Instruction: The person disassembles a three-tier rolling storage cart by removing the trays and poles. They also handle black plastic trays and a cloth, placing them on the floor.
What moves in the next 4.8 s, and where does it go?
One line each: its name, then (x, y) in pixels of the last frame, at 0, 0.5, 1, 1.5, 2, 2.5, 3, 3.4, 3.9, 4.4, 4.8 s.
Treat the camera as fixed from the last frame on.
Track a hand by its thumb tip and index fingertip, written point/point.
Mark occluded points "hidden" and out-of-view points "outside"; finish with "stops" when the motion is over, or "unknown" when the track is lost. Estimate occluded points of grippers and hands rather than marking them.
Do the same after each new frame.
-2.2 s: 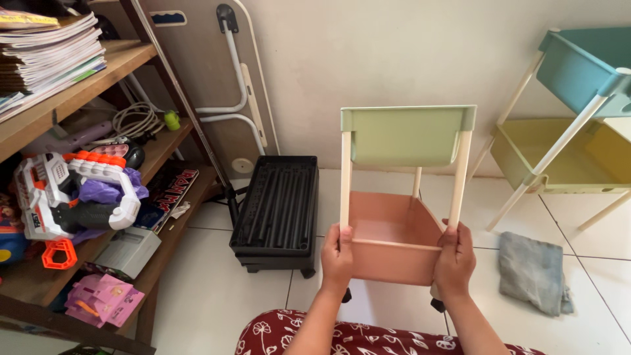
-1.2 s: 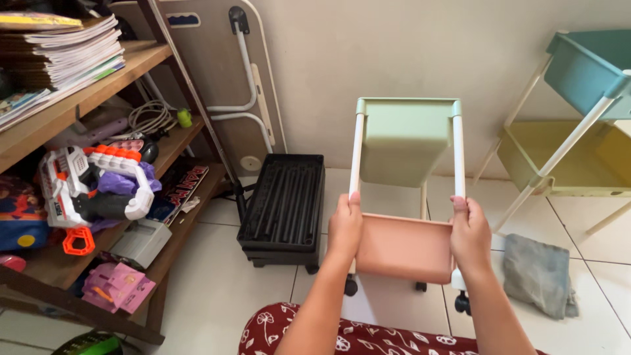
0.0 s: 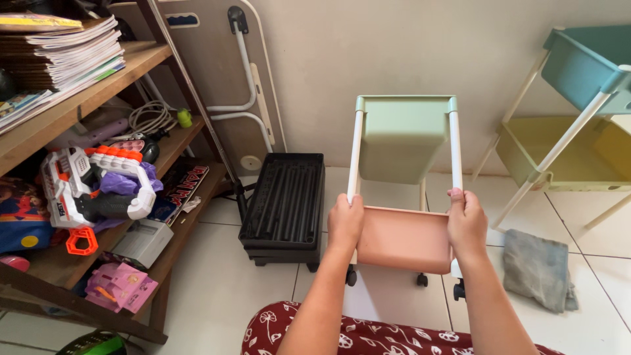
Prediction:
green plastic tray: (404, 138) (405, 136) (405, 136) (404, 136) (400, 135) (402, 134) (403, 134) (406, 129) (421, 134) (395, 143) (394, 164)
pink tray with caster wheels: (403, 240) (403, 238) (403, 238) (402, 239) (401, 240) (402, 240) (402, 239) (407, 233) (424, 239) (416, 234) (417, 244)
white pole: (456, 156) (456, 156) (457, 156) (456, 156) (454, 155) (455, 154) (455, 155) (457, 142) (423, 147) (379, 155) (352, 172)
white pole: hidden hidden hidden hidden hidden hidden hidden (382, 188) (397, 190) (412, 192) (422, 201)
left hand: (356, 194)/(353, 205) (353, 192)/(351, 201) (356, 193)/(352, 202) (355, 193)/(351, 203) (354, 193)/(352, 202) (352, 191)/(351, 205) (353, 192)/(351, 206) (359, 189)/(351, 190) (412, 180)/(415, 172) (389, 184)/(381, 175) (356, 196)/(356, 191)
right hand: (457, 189)/(451, 196) (454, 193)/(455, 205) (455, 192)/(455, 203) (454, 193)/(457, 202) (455, 190)/(456, 195) (457, 191)/(453, 201) (457, 191)/(445, 211) (458, 179)/(450, 200) (427, 177)/(426, 186) (494, 196)/(516, 199) (476, 212)/(480, 226)

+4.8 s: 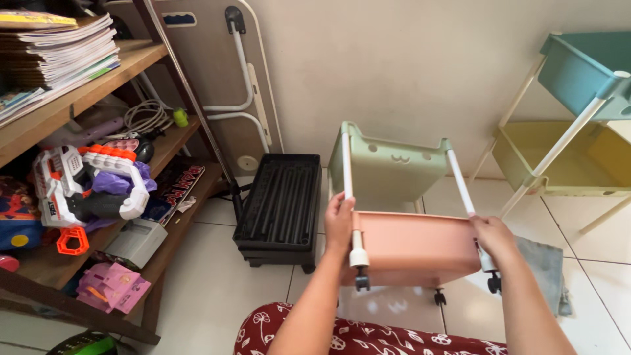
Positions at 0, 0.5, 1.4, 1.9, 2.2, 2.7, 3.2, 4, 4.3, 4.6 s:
green plastic tray: (390, 168) (384, 197) (382, 183) (384, 185) stops
pink tray with caster wheels: (412, 248) (392, 274) (381, 234) stops
white pole: (348, 176) (331, 200) (329, 183) (331, 192) (331, 190) (333, 189) (333, 187) (332, 184) (332, 190) (332, 193)
white pole: (418, 205) hidden hidden hidden hidden hidden hidden (420, 227) stops
left hand: (352, 200)/(352, 194) (332, 221)/(329, 223) (332, 191)/(319, 180) (333, 214)/(323, 202) (330, 209)/(323, 203) (335, 202)/(328, 203) (334, 191)/(329, 200) (332, 198)/(329, 195) (334, 197)/(332, 201) (332, 195)/(337, 199)
right hand: (471, 217)/(475, 230) (443, 239)/(461, 240) (373, 192)/(372, 170) (369, 193)/(366, 188) (370, 198)/(367, 191) (371, 202)/(365, 190) (367, 201)/(363, 191) (368, 205)/(363, 192) stops

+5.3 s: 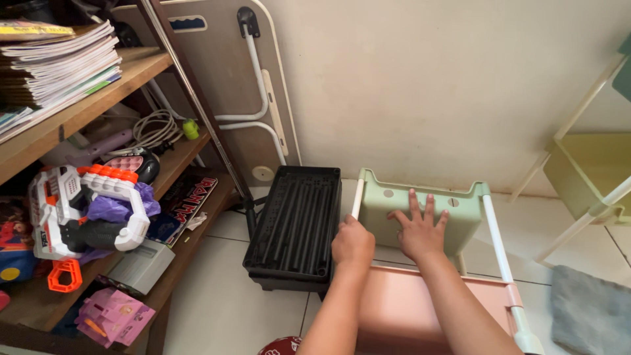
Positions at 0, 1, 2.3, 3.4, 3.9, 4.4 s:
pink tray with caster wheels: (428, 312) (428, 312) (428, 312) (428, 312) (446, 341) (460, 352)
white pole: (355, 211) (354, 213) (363, 213) (325, 224) (327, 229) (327, 229)
left hand: (357, 226)/(350, 223) (356, 225)/(351, 229) (364, 220)/(356, 230) (332, 229)/(326, 222) (395, 265)/(383, 255) (403, 274)/(388, 271)
right hand: (401, 235)/(392, 216) (402, 235)/(392, 217) (401, 234)/(391, 216) (401, 232)/(392, 218) (463, 229)/(475, 214) (511, 271)/(504, 278)

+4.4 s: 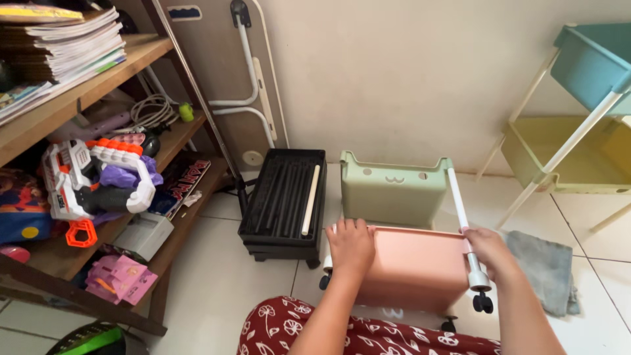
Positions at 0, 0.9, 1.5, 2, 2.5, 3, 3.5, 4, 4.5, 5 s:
green plastic tray: (392, 191) (413, 162) (393, 167) (396, 167) (396, 167) (395, 165) (394, 166) (395, 158) (395, 165) (391, 169)
pink tray with caster wheels: (409, 269) (403, 261) (410, 255) (414, 256) (414, 255) (412, 254) (405, 258) stops
white pole: hidden (463, 184) (445, 177) (447, 178) (448, 178) (445, 176) (445, 179) (444, 176) (445, 174) (438, 169)
left hand: (373, 228)/(361, 228) (345, 185)/(359, 190) (362, 191)/(358, 190) (363, 188)/(361, 188) (363, 187)/(362, 187) (362, 179)/(357, 182) (359, 166)/(358, 179) (372, 189)/(360, 177) (437, 210)/(426, 209) (435, 213)/(425, 213)
right hand: (464, 228)/(459, 236) (364, 202)/(370, 193) (359, 212)/(370, 220) (367, 213)/(376, 220) (367, 212)/(375, 218) (363, 210)/(370, 216) (360, 210)/(368, 220) (398, 192)/(399, 178) (446, 192)/(441, 197) (431, 176)/(437, 189)

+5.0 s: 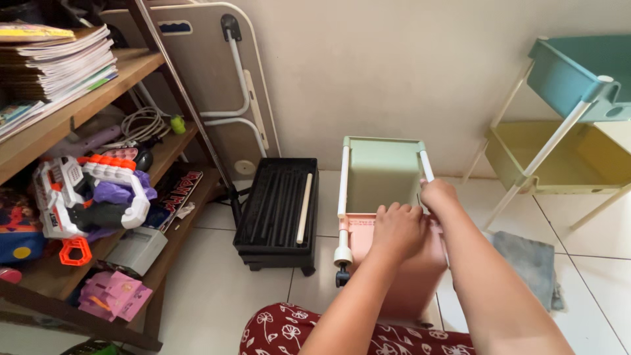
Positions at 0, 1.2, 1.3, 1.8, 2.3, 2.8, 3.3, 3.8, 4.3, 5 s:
green plastic tray: (383, 173) (385, 161) (383, 163) (395, 135) (417, 132) (415, 138) (396, 125) (394, 123) (422, 177) (375, 228)
pink tray with caster wheels: (396, 258) (394, 261) (394, 262) (391, 224) (380, 217) (379, 217) (379, 217) (412, 212) (453, 202) (453, 202)
white pole: (428, 172) (428, 162) (426, 162) (445, 144) (465, 173) (463, 195) (433, 195) (419, 199) (367, 235) (304, 218)
left hand: (426, 216)/(417, 217) (432, 220)/(413, 216) (439, 226)/(409, 217) (414, 247)/(412, 235) (383, 261)/(393, 254) (339, 219)/(351, 211) (338, 199)/(341, 192) (334, 190)/(334, 182) (378, 182)/(383, 175) (401, 205)/(400, 211)
right hand: (421, 179)/(427, 192) (426, 165)/(424, 173) (428, 164)/(424, 172) (445, 155)/(442, 173) (454, 189)/(451, 207) (450, 210)/(444, 227) (388, 250)/(385, 239) (430, 247)/(408, 234) (485, 212)/(451, 198) (423, 225)/(413, 225)

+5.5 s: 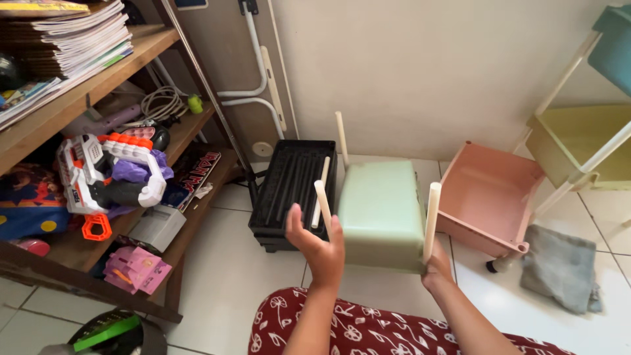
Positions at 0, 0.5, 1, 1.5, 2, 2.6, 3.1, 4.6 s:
green plastic tray: (381, 215) (385, 223) (379, 224) stops
white pole: (323, 207) (336, 222) (337, 231) (337, 230) (338, 234) (340, 234) (315, 219) (331, 177)
left hand: (333, 217)/(311, 204) (340, 235)/(340, 227) (339, 244)/(339, 227) (340, 237)/(340, 227) (348, 238)/(335, 237) (343, 243)/(339, 242) (330, 225)/(323, 226) (323, 196)/(323, 187)
right hand: (424, 237)/(419, 233) (436, 243)/(427, 257) (419, 258)/(422, 235) (420, 241)/(424, 238) stops

